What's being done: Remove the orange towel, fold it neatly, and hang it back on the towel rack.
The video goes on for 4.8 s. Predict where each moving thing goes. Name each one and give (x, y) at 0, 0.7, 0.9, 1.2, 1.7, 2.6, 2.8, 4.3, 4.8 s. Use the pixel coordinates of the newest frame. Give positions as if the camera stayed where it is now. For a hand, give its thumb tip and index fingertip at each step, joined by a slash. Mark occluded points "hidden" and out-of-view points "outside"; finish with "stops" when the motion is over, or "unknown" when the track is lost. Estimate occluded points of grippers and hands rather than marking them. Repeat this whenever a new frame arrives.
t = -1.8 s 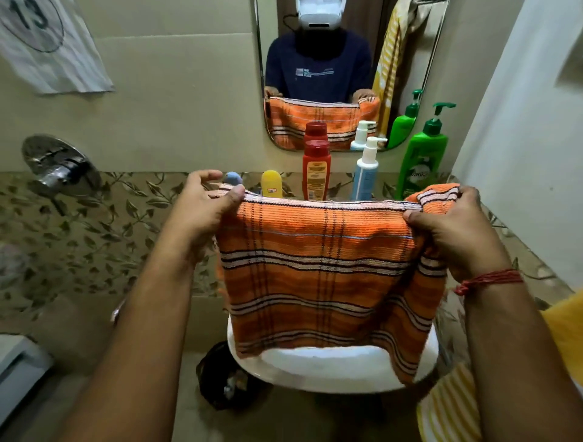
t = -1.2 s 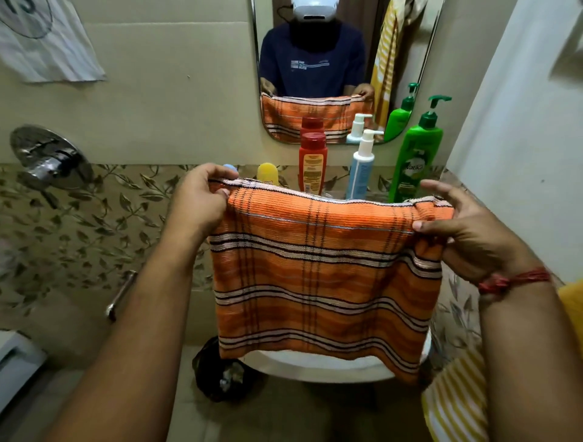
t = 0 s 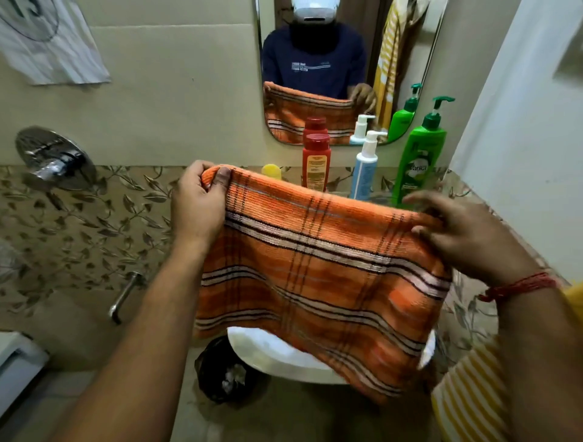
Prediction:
orange striped towel: (323, 278) (344, 281) (333, 287) (308, 279) (316, 295) (340, 237) (351, 216) outside outside
left hand: (222, 166)/(220, 177) (226, 168)/(224, 159) (249, 167)/(257, 156) (308, 191)/(321, 190) (319, 204)/(323, 193) (307, 137)/(311, 122) (331, 109)/(337, 92) outside outside
right hand: (412, 232)/(402, 207) (418, 209)/(399, 185) (411, 219)/(375, 189) (341, 206)/(346, 213) (316, 193)/(332, 201) (392, 146)/(406, 136) (421, 121)/(433, 103) outside outside

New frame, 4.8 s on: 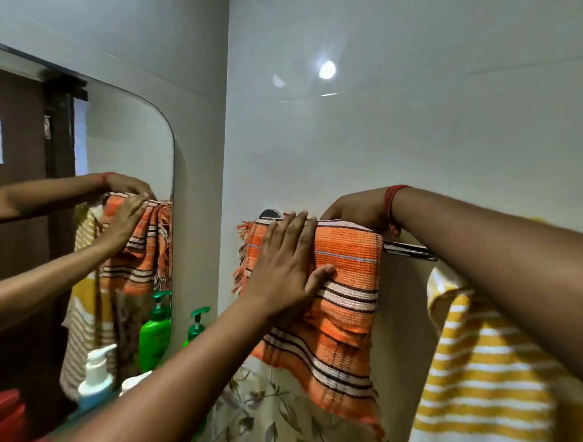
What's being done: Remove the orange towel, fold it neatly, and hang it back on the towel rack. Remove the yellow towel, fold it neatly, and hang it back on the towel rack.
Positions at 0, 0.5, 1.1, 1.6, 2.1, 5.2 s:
orange striped towel: (328, 310) (310, 310) (327, 307) (328, 306) (315, 297) (315, 297)
left hand: (329, 260)/(311, 218) (318, 209)/(311, 230) (318, 226)/(316, 223) (295, 222)/(294, 229) (425, 333)/(421, 278) unknown
right hand: (337, 238)/(327, 244) (317, 257)/(320, 250) (322, 258)/(324, 217) (331, 276)/(340, 216) (527, 314)/(546, 280) unknown

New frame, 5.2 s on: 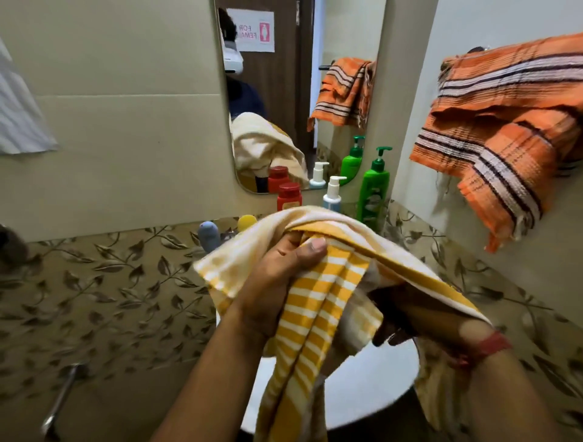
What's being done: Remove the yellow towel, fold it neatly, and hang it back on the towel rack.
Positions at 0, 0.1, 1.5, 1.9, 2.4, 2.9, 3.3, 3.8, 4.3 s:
yellow and white striped towel: hidden hidden (375, 357) (372, 357) (401, 351) (408, 333) (385, 326) (419, 299) (378, 303)

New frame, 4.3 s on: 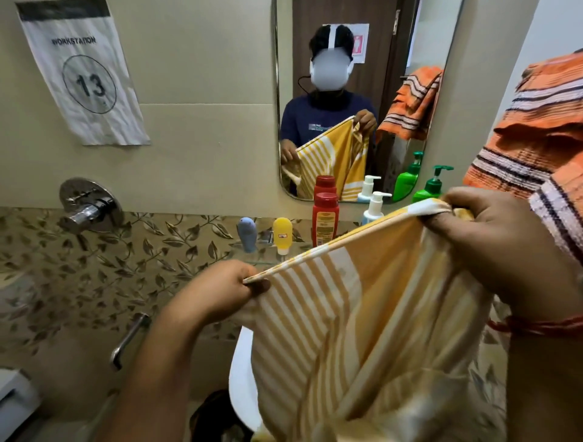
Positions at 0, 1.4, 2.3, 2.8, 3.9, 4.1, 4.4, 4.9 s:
yellow and white striped towel: (364, 333) (335, 332) (321, 310) (338, 338) (316, 320) (303, 301) (333, 329) (303, 331)
left hand: (265, 281)/(261, 301) (323, 246)/(336, 234) (254, 189)/(260, 199) (238, 183)/(243, 192) (301, 212)/(306, 227) (259, 188)/(269, 199) (344, 252)/(348, 236) (327, 226)/(329, 226)
right hand: (417, 206)/(429, 224) (320, 227)/(326, 227) (370, 251)/(371, 263) (368, 264)/(371, 264) (352, 261)/(356, 264) (391, 254)/(376, 255) (347, 233)/(329, 205) (316, 270)/(319, 262)

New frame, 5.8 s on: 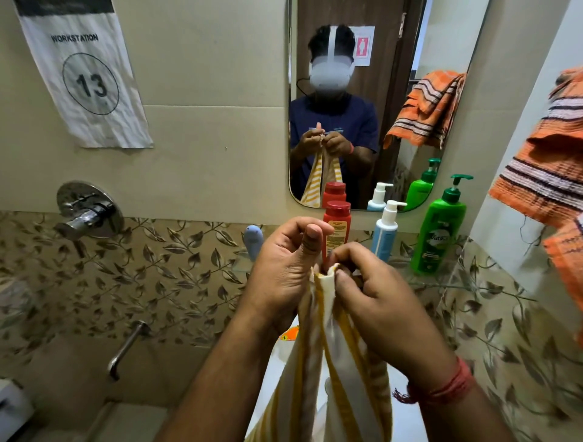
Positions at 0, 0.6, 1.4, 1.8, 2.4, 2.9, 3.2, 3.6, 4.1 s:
yellow and white striped towel: (328, 374) (325, 377) (335, 387) (329, 376) (254, 383) outside (120, 413) (199, 405) (265, 411)
left hand: (324, 227)/(335, 234) (341, 235)/(337, 231) (328, 265)/(339, 252) (313, 260)/(315, 252) (225, 241)/(226, 234) (84, 235)/(59, 231) (134, 257)/(129, 251) (186, 260)/(186, 251) (223, 246)/(227, 243)
right hand: (330, 270)/(322, 277) (352, 251)/(345, 263) (360, 259)/(356, 273) (335, 271)/(335, 284) (241, 303)/(250, 312) (5, 359)/outside (171, 323)/(194, 343) (235, 327)/(238, 344) (278, 358)/(294, 369)

